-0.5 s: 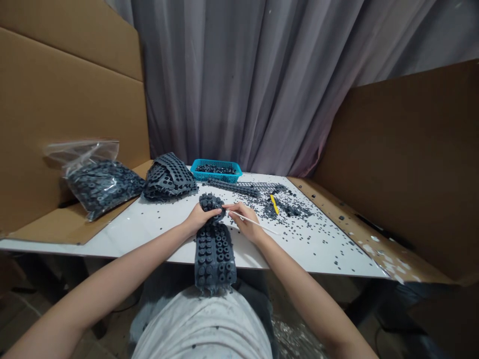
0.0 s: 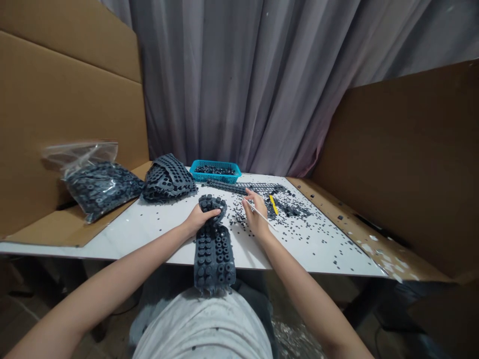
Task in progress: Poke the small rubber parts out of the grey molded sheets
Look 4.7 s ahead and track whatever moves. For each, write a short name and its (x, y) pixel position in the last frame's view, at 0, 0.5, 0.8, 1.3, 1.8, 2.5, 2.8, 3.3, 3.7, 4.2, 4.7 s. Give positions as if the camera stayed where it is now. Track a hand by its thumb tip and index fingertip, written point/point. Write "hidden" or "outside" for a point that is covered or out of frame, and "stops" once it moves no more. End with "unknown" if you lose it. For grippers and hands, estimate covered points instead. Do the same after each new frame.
thin white poking tool: (259, 212) (251, 218) (251, 224) (246, 231) (255, 215) (250, 229) (252, 217) stops
right hand: (243, 200)/(243, 202) (229, 212)/(229, 212) (228, 216)/(227, 214) (229, 214)/(226, 214) (235, 207)/(235, 209) (230, 215)/(227, 215) (236, 205)/(235, 206) (229, 213)/(228, 212) stops

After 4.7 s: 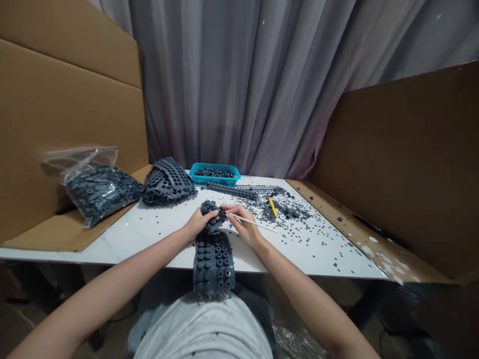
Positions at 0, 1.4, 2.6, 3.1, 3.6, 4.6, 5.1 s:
grey molded rubber sheet: (213, 246) (213, 246) (213, 246) (213, 246) (213, 246) (213, 220) (213, 221)
thin white poking tool: (252, 222) (252, 227) (252, 218) (254, 227) (250, 233) (245, 228) (245, 238)
left hand: (219, 211)/(219, 210) (220, 211)/(218, 211) (218, 212)/(219, 211) (218, 211)/(218, 209) (219, 212)/(218, 210) (212, 214)/(209, 201) (208, 272)/(213, 254)
right hand: (229, 215)/(228, 215) (231, 212)/(228, 212) (232, 213)/(231, 214) (230, 217)/(228, 216) (233, 213)/(227, 212) (224, 228)/(224, 231) (222, 244)/(220, 245)

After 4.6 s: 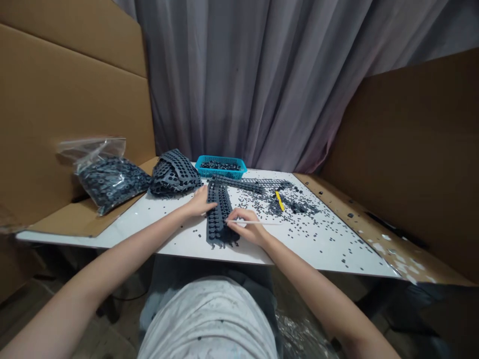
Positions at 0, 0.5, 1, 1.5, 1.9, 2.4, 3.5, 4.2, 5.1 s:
thin white poking tool: (251, 221) (251, 231) (253, 239) (250, 246) (246, 251) (268, 209) (248, 235) (274, 201) (253, 219)
left hand: (218, 206)/(216, 193) (214, 262)/(219, 245) (216, 259)/(219, 243) (219, 257)/(219, 242) (216, 259)/(218, 243) (210, 262)/(221, 247) stops
right hand: (230, 220)/(230, 223) (227, 236)/(226, 237) (227, 238)/(225, 241) (225, 234)/(222, 238) (225, 231)/(222, 233) (253, 202)/(252, 204) (223, 229)/(221, 232) (252, 199)/(255, 203) (242, 221)/(236, 220)

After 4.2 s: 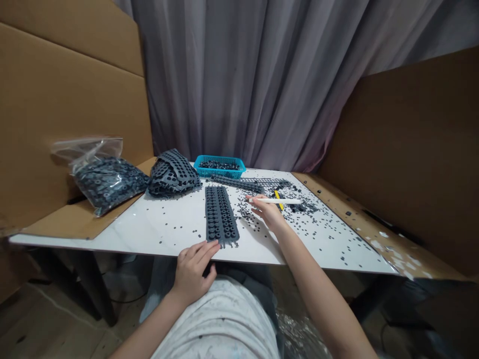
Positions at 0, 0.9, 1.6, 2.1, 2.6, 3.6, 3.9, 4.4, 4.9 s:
thin white poking tool: (274, 200) (253, 219) (254, 255) (243, 212) (244, 233) (243, 240) (243, 240) (245, 226) (245, 226)
right hand: (252, 199)/(255, 202) (242, 221)/(236, 219) (246, 241)/(241, 240) (235, 213)/(229, 215) (223, 229)/(225, 232) (221, 230)/(220, 231) (220, 226)/(219, 227) (223, 227)/(226, 228) (223, 227)/(225, 229)

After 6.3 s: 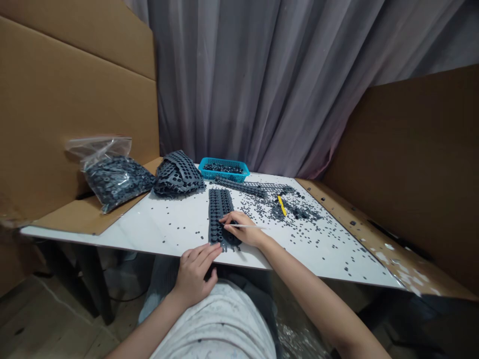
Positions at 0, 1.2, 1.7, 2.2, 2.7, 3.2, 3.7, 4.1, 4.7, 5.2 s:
right hand: (225, 226)/(227, 228) (227, 218)/(227, 221) (226, 225)/(228, 226) (227, 223)/(227, 225) (224, 227)/(225, 227) (227, 219)/(226, 220) (225, 221)/(227, 222) (223, 221)/(223, 222) (224, 218)/(226, 218) (228, 211)/(226, 211)

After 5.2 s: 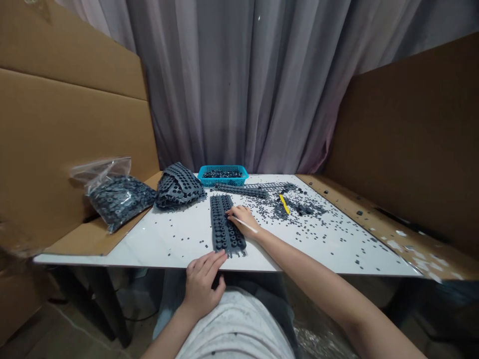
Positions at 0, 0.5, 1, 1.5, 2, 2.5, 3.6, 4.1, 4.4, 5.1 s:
thin white poking tool: (244, 223) (241, 218) (244, 222) (243, 223) (242, 223) (248, 203) (240, 216) (242, 205) (235, 210) (238, 202)
left hand: (218, 273)/(228, 257) (219, 273)/(228, 257) (219, 273)/(229, 257) (219, 273)/(229, 257) (219, 274)/(229, 257) (220, 276)/(229, 258) (238, 258)/(236, 236) unknown
right hand: (230, 217)/(229, 217) (227, 219)/(229, 220) (226, 219)/(226, 218) (228, 216)/(227, 217) (228, 216)/(228, 217) (228, 208)/(229, 209) (222, 216)/(224, 217) (227, 205)/(228, 206) (222, 209)/(226, 211) (227, 202)/(229, 203)

